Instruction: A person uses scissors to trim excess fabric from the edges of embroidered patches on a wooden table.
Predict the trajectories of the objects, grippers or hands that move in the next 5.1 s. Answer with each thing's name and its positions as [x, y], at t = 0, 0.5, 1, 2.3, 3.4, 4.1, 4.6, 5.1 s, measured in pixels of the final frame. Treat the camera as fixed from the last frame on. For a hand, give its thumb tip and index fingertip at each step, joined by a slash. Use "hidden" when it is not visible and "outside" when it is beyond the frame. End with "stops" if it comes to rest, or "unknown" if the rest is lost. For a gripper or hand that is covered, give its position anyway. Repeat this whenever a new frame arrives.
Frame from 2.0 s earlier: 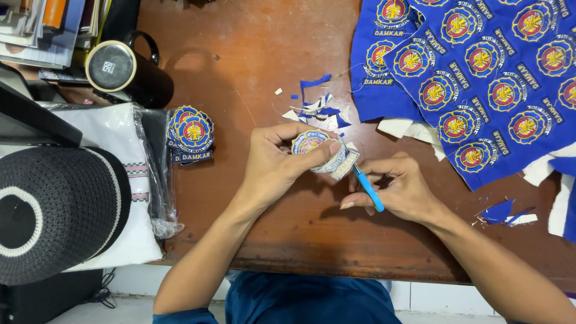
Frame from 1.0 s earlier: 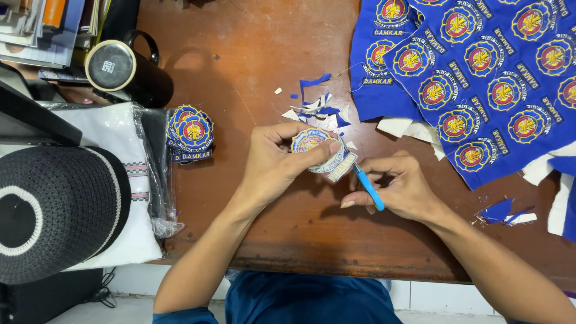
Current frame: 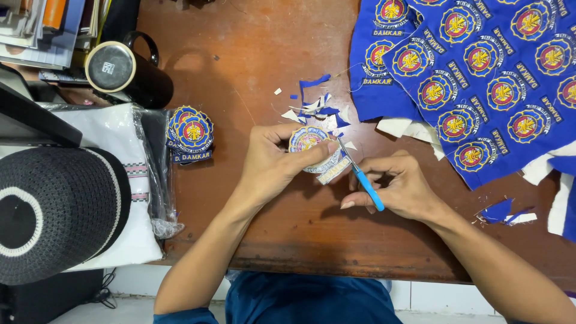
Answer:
right hand: [344, 204]/[353, 195] [344, 204]/[352, 196] [344, 200]/[355, 193] [339, 196]/[351, 188] [336, 195]/[349, 191] [340, 197]/[351, 191] [338, 194]/[351, 190] [343, 196]/[350, 185]

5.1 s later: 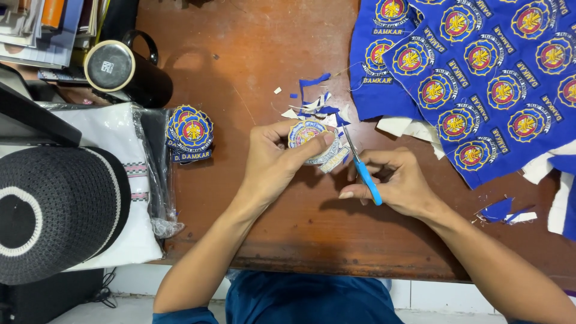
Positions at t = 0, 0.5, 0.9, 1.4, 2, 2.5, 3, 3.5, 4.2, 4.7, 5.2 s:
blue-handled scissors: [361, 167] [360, 168] [359, 175] [359, 174] [375, 151] [379, 154] [362, 168] stops
embroidered DAMKAR patch: [317, 145] [317, 143] [319, 144] [321, 145] [323, 128] [326, 125] [320, 114] [321, 126] [323, 136] stops
left hand: [337, 141]/[329, 140] [337, 137]/[327, 134] [341, 142]/[329, 126] [340, 141]/[329, 128] [331, 142]/[340, 129] [333, 140]/[339, 126] [333, 135]/[332, 112] [336, 137]/[322, 93] [337, 135]/[325, 121] stops
right hand: [343, 195]/[350, 184] [343, 198]/[350, 188] [342, 203]/[348, 189] [338, 196]/[349, 190] [349, 171]/[358, 170] [352, 172]/[359, 172] [340, 192]/[349, 185] [338, 200]/[350, 191] stops

